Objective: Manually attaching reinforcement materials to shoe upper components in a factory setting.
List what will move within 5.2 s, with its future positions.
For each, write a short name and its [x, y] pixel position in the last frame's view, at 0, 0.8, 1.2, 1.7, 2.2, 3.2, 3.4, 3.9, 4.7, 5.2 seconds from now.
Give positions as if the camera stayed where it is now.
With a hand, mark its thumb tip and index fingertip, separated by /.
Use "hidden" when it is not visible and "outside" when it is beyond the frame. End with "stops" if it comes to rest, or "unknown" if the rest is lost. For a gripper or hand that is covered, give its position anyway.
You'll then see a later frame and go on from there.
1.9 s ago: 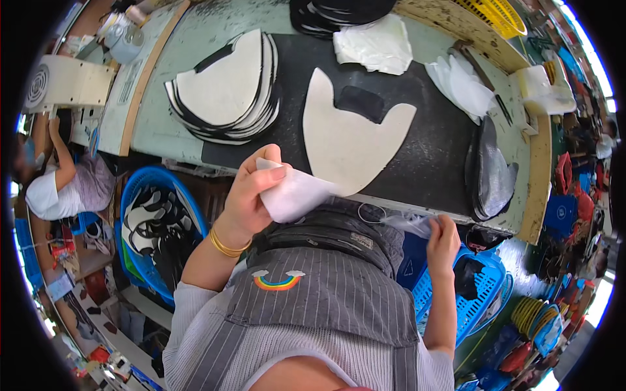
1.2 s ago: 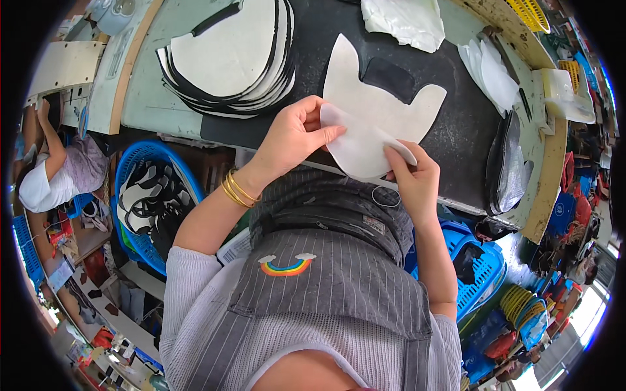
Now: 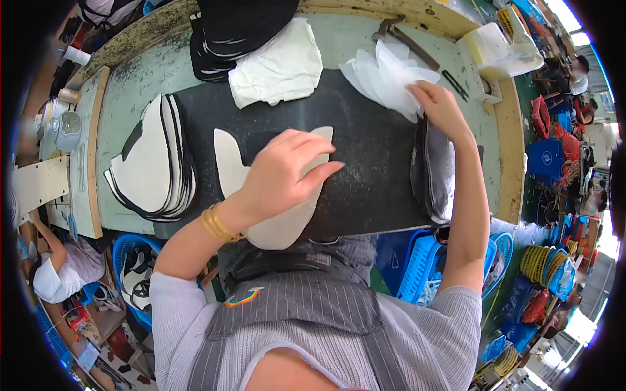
white crescent toe stiffener: [403, 78] [246, 240] stops
black fabric lining piece: hidden hidden hidden [439, 164] [325, 190] [177, 233] [220, 263] [253, 269] [253, 254] [262, 195]
clear backing film: hidden hidden hidden [441, 156] [331, 128] [299, 231] [323, 212] [377, 225] hidden hidden
left hand: [338, 175]/[329, 148] [250, 218]/[248, 209] [254, 222]/[247, 203] [296, 247]/[287, 220] [332, 214]/[333, 199] [274, 227]/[259, 227] [284, 229]/[268, 235] [230, 202]/[244, 204] [233, 219]/[254, 206] [235, 175]/[227, 157]
right hand: [409, 90]/[411, 93] [298, 205]/[299, 190] [298, 214]/[301, 199] [438, 192]/[441, 189] [344, 191]/[351, 179] [299, 216]/[298, 208] [325, 185]/[329, 184] [406, 234]/[407, 229] [320, 238]/[295, 210] [313, 184]/[316, 170]

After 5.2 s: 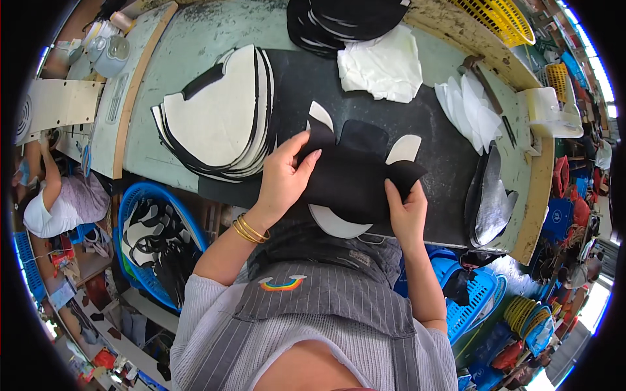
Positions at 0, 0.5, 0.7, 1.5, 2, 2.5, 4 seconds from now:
black fabric lining piece: [354, 182] [354, 182] [352, 179] [355, 169] [408, 172] stops
left hand: [318, 153]/[314, 133] [317, 153]/[312, 128] [316, 158]/[318, 129] [313, 201]/[336, 188] [324, 154]/[332, 130] [297, 166]/[285, 134] [353, 92]/[337, 67]
right hand: [385, 184]/[390, 172] [386, 178]/[392, 173] [386, 175]/[395, 168] [381, 210]/[375, 188] [340, 194]/[325, 185] [383, 231]/[369, 222] [376, 77]/[378, 75]

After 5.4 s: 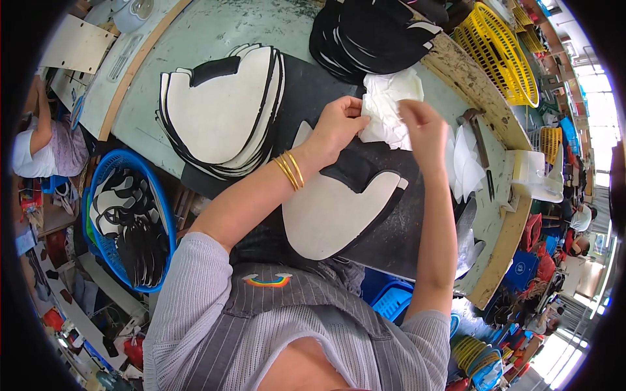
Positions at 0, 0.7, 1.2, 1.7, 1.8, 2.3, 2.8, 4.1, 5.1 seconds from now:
thin white reinforcement sheet: [386, 112] [385, 112] [487, 157] [391, 165] [382, 156] [388, 200] [355, 190] [325, 244] [315, 239]
translucent white sheet: hidden hidden hidden hidden hidden hidden [399, 160] [420, 108] [420, 108]
left hand: [372, 119]/[370, 108] [369, 115]/[365, 100] [375, 115]/[382, 103] [387, 147]/[390, 138] [369, 141]/[374, 132] [365, 210]/[382, 200] [344, 138]/[344, 137] [298, 218]/[298, 218] [293, 208]/[285, 205]
right hand: [403, 109]/[402, 104] [404, 104]/[401, 106] [504, 170]/[503, 173] [411, 183]/[394, 175] [387, 190]/[378, 185] [395, 196]/[413, 179] [368, 204]/[395, 182] [337, 243]/[336, 237] [322, 240]/[327, 244]

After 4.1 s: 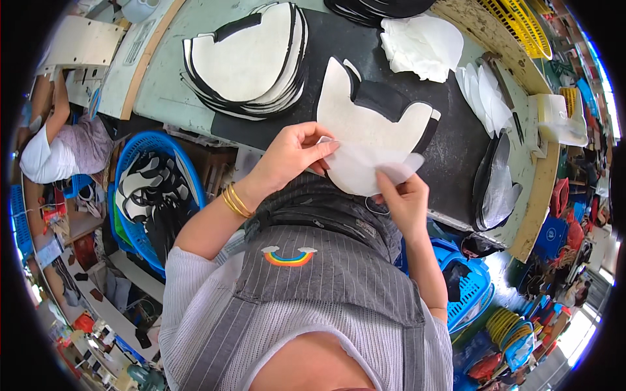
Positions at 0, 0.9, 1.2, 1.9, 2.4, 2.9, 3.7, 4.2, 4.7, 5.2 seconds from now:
thin white reinforcement sheet: [370, 166] [357, 168] [362, 168] [369, 173] [369, 173] hidden hidden hidden hidden hidden
white crescent toe stiffener: hidden hidden hidden [495, 111] [499, 107] [395, 159] [384, 166] stops
black fabric lining piece: hidden hidden hidden [501, 189] [501, 189] [501, 189] [501, 189] [501, 189] [502, 187] [502, 176]
left hand: [338, 146]/[337, 149] [330, 143]/[322, 142] [335, 173]/[341, 151] [409, 102]/[424, 86] [494, 138]/[495, 116] [367, 121]/[370, 111] [361, 166]/[374, 150] [359, 168]/[371, 142] [454, 207]/[461, 192] [494, 181]/[493, 166]
right hand: [379, 175]/[377, 171] [363, 176]/[368, 183] [361, 179]/[374, 189] [496, 126]/[497, 123] [506, 130]/[506, 121] [428, 157]/[428, 151] [414, 145]/[420, 127] [468, 124]/[480, 108] [487, 202]/[491, 199] [495, 190]/[491, 186]

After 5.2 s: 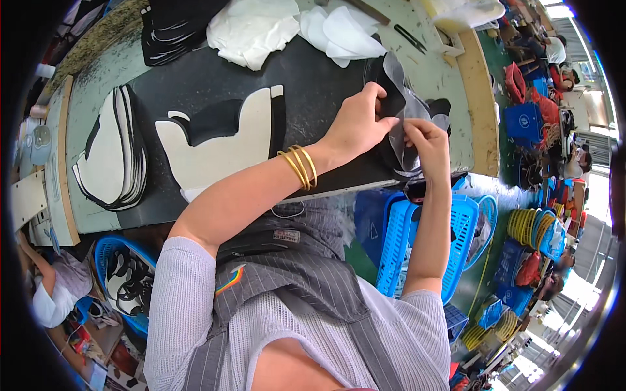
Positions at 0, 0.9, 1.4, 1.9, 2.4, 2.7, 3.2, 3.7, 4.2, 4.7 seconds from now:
black fabric lining piece: [399, 108] [138, 165] [126, 189] [130, 204] [143, 210] [194, 205] [257, 217] [242, 220] [227, 229] [212, 237]
clear backing film: [411, 106] [245, 157] [96, 238] [141, 270] [131, 210] [181, 222] [269, 217] [257, 228] [304, 296] hidden
left hand: [393, 118]/[384, 102] [199, 171]/[207, 152] [191, 188]/[198, 176] [205, 214]/[201, 208] [201, 200]/[201, 201] [190, 176]/[203, 177] [242, 195]/[239, 184] [224, 184]/[239, 184] [249, 227]/[260, 210] [186, 198]/[227, 196]
right hand: [407, 125]/[400, 122] [208, 169]/[183, 158] [195, 187]/[172, 185] [222, 184]/[222, 183] [228, 123]/[233, 119] [239, 185]/[244, 180] [323, 178]/[309, 182] [294, 199]/[290, 201] [374, 227]/[374, 210] [277, 192]/[231, 189]

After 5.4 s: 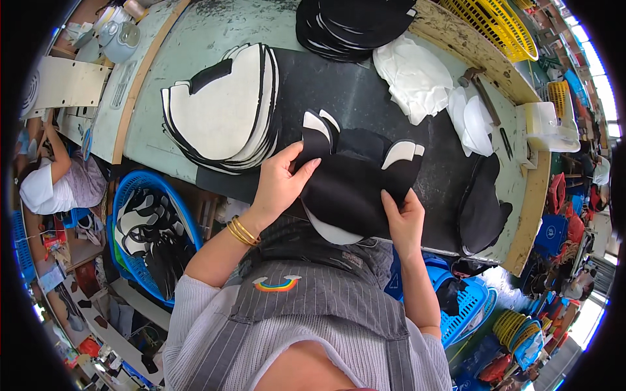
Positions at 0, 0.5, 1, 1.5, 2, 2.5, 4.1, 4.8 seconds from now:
cream and black shoe upper: [419, 151] [419, 151] [419, 151] [419, 151] [419, 151] [419, 151] [447, 58] outside
cream and black shoe upper: [315, 124] [315, 124] [315, 124] [315, 124] [315, 124] [315, 124] [389, 143] [315, 4]
black fabric lining piece: [352, 194] [349, 193] [356, 182] [354, 191] [354, 191] [354, 191] [392, 139] [315, 4]
cream and black shoe upper: [217, 115] [217, 115] [217, 115] [217, 115] [217, 115] [217, 115] [217, 115] [214, 96]
left hand: [317, 161]/[312, 148] [319, 163]/[310, 135] [350, 233]/[361, 209] [360, 220]/[362, 201] [310, 222]/[330, 215] [331, 177]/[333, 134] [361, 205]/[382, 169] [205, 105]/[210, 114]
right hand: [384, 193]/[386, 182] [385, 188]/[388, 189] [404, 172]/[409, 169] [376, 219]/[367, 198] [378, 230]/[369, 225] [327, 260]/[312, 218] [430, 141]/[427, 107] [238, 129]/[238, 116]

